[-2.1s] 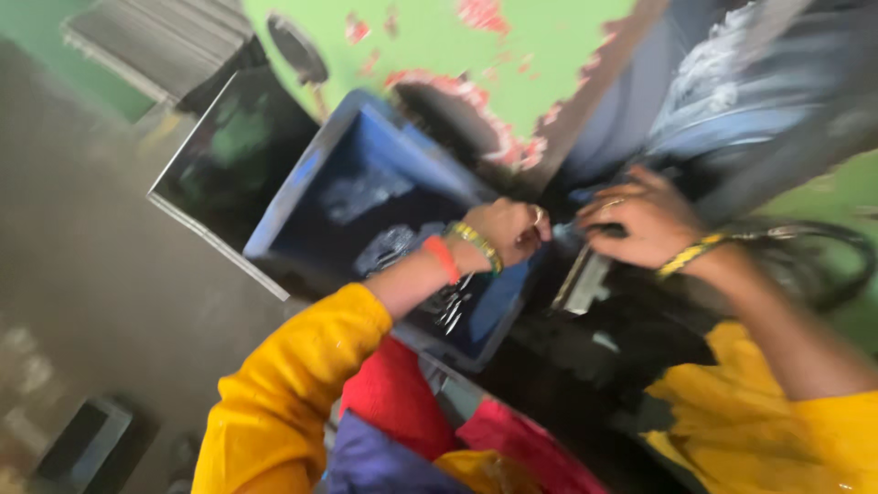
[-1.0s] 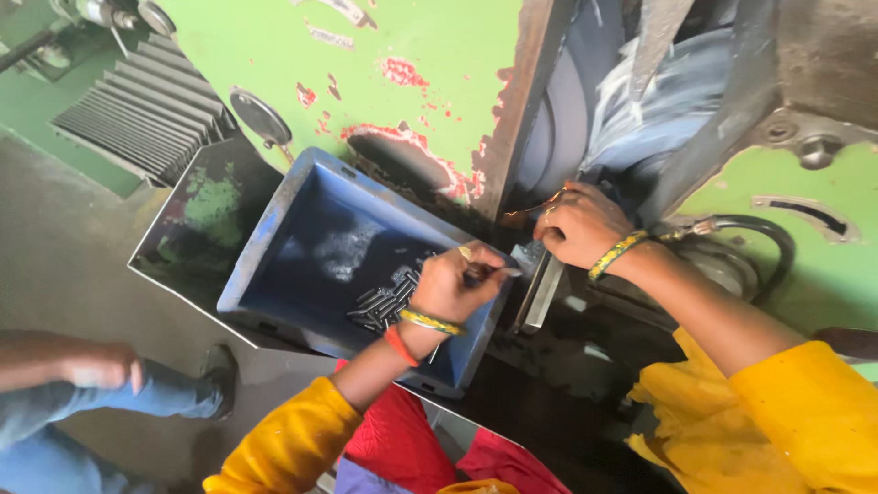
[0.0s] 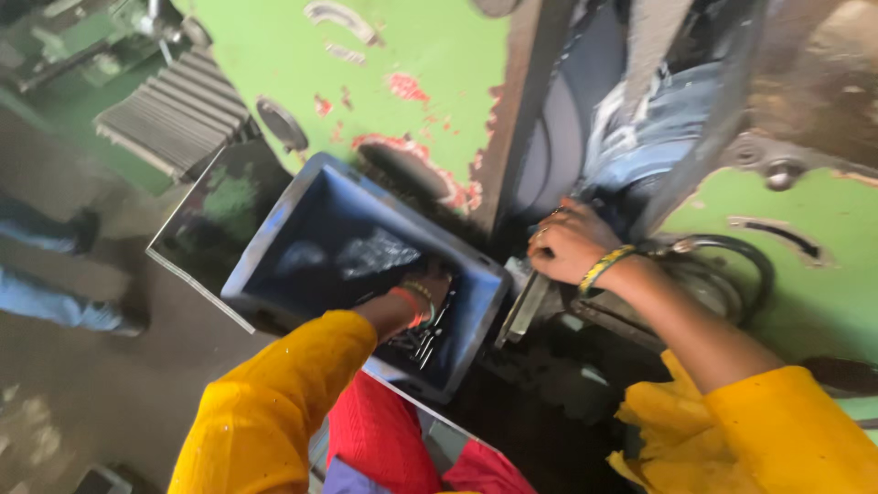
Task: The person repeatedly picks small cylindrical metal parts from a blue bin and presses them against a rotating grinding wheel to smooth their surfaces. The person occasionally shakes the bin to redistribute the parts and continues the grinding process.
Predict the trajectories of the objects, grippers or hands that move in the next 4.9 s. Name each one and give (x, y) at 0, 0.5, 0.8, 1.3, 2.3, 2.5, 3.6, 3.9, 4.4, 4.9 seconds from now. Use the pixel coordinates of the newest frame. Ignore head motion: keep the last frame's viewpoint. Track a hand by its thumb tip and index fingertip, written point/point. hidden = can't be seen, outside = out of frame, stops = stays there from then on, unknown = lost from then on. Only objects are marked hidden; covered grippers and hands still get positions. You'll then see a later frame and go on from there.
small cylindrical metal pin: hidden hidden (503, 295) (530, 270) hidden hidden hidden hidden hidden hidden
small cylindrical metal pin: hidden hidden hidden hidden hidden (450, 278) (529, 274) hidden hidden hidden
left hand: (430, 297)/(444, 274) (447, 307)/(448, 287) (500, 312)/(509, 284) (512, 294)/(533, 273) (442, 328)/(446, 315) (449, 305)/(445, 291) (513, 294)/(537, 266) (473, 282)/(471, 261) (431, 333)/(437, 318) (429, 319)/(428, 315)
right hand: (537, 262)/(539, 259) (539, 255)/(543, 258) (541, 255)/(540, 255) (534, 286)/(537, 265) (542, 261)/(543, 261) (544, 258)/(550, 262) (533, 282)/(534, 265) (539, 272)/(539, 268) (540, 270)/(540, 265) (537, 262)/(542, 261)

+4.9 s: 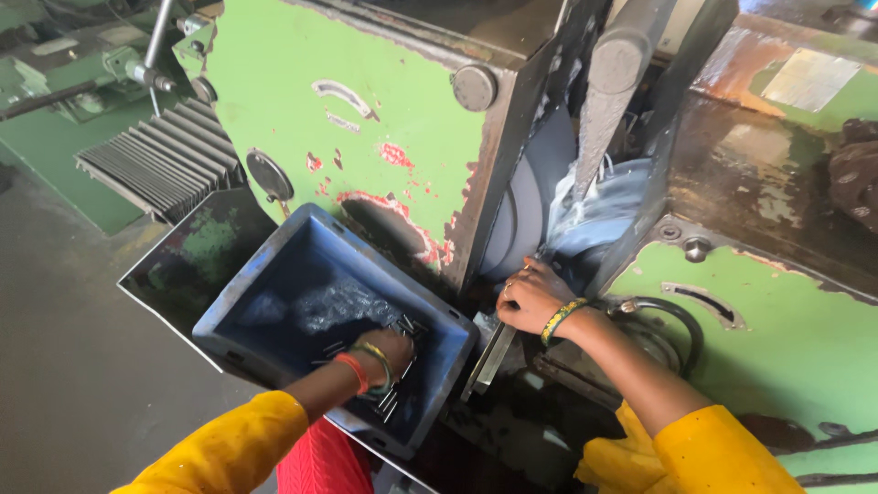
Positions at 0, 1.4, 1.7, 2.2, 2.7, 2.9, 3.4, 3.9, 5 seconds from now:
left hand: (400, 367)/(399, 363) (404, 365)/(408, 363) (403, 367)/(409, 359) (477, 339)/(470, 325) (482, 324)/(496, 307) (449, 333)/(457, 319) (398, 370)/(401, 362) (493, 344)/(487, 330) (400, 350)/(403, 343)

